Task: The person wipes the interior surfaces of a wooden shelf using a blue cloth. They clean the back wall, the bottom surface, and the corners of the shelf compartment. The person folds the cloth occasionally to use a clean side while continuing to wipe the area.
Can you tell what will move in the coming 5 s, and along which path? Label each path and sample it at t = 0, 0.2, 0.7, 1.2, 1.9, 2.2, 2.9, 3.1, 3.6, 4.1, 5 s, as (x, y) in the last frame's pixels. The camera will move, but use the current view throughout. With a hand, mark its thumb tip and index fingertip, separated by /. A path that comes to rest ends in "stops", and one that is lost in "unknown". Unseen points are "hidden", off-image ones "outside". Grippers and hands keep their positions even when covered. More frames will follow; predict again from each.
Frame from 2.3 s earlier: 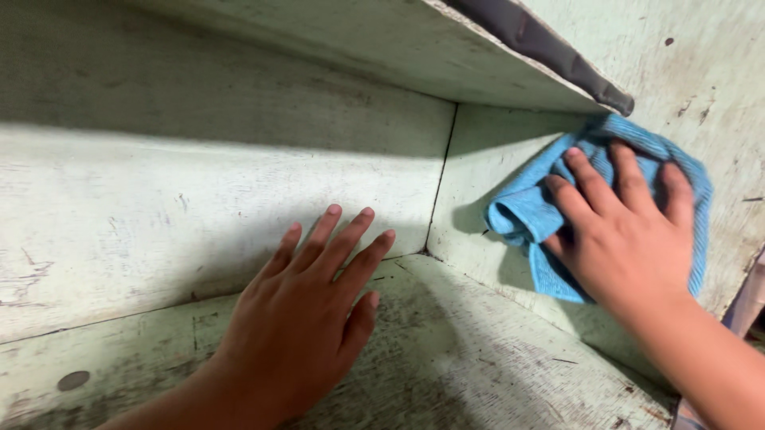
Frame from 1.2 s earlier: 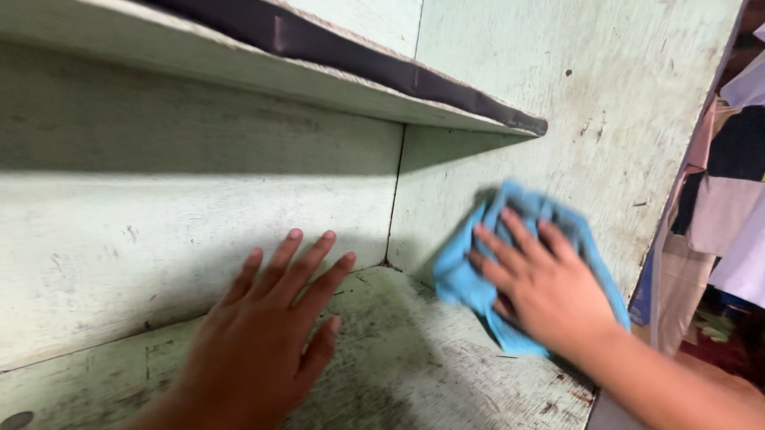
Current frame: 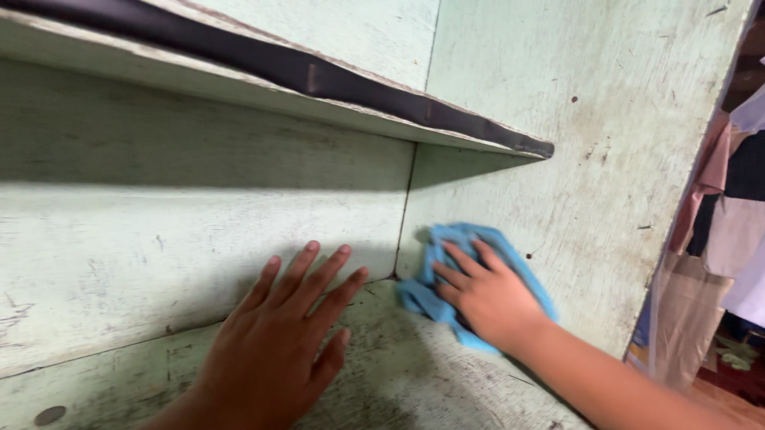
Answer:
blue cloth: (469, 281) (491, 281) (426, 252) (528, 301) (567, 292) (564, 233) (540, 240) (509, 205) (463, 205) (459, 201) (588, 192)
left hand: (346, 333)/(358, 270) (349, 329)/(360, 267) (348, 325)/(359, 263) (351, 324)/(365, 260) (358, 334)/(371, 269) (356, 334)/(373, 268) (358, 333)/(373, 267) (359, 332)/(373, 267) (355, 336)/(368, 270) (357, 336)/(370, 273) (356, 331)/(372, 266)
right hand: (462, 307)/(439, 281) (478, 305)/(454, 282) (418, 278)/(404, 268) (526, 332)/(486, 304) (556, 315)/(518, 284) (546, 258)/(514, 230) (519, 272)/(492, 231) (487, 228)/(466, 201) (446, 229)/(433, 203) (439, 214)/(428, 194) (573, 193)/(573, 162)

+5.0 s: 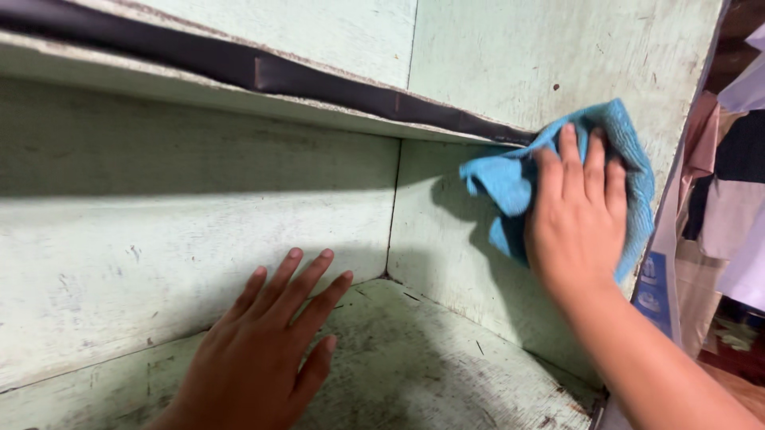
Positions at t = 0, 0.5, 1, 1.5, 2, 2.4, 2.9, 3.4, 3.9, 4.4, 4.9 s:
blue cloth: (564, 185) (553, 176) (664, 135) (633, 230) (606, 328) (590, 335) (598, 299) (590, 284) (427, 366) (421, 368) (446, 378)
left hand: (330, 338)/(345, 270) (332, 343)/(348, 273) (332, 344)/(346, 275) (335, 345)/(351, 276) (339, 343)/(353, 276) (341, 345)/(358, 275) (345, 345)/(361, 280) (349, 345)/(365, 280) (348, 356)/(362, 291) (406, 361)/(345, 330) (420, 419)/(434, 383)
right hand: (548, 186)/(548, 155) (538, 176)/(540, 137) (640, 170)/(671, 93) (655, 253)/(683, 204) (607, 344)/(658, 317) (579, 367)/(611, 312) (594, 326)/(562, 272) (566, 298)/(540, 261) (433, 318)/(414, 284) (433, 342)/(417, 324) (452, 321)/(442, 308)

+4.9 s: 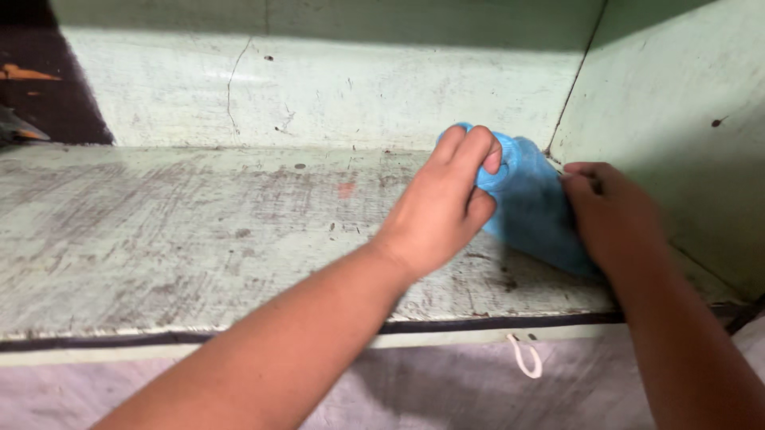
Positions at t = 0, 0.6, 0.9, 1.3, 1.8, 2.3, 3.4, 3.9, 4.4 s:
blue cloth: (532, 203) (526, 213) (514, 192) (439, 216) (412, 215) (454, 307) (483, 280) (472, 258) (491, 262)
left hand: (479, 194)/(490, 165) (500, 197)/(458, 157) (469, 226)/(413, 194) (342, 203)/(339, 186) (321, 179)/(328, 190) (316, 68)/(345, 134) (391, 230)/(373, 186) (460, 244)/(423, 196) (503, 262)/(473, 216)
right hand: (573, 176)/(573, 169) (567, 183)/(565, 167) (592, 160)/(597, 150) (479, 195)/(511, 96) (477, 136)/(496, 110) (611, 258)/(590, 229) (533, 218)/(539, 175) (501, 252)/(481, 223) (520, 254)/(497, 221)

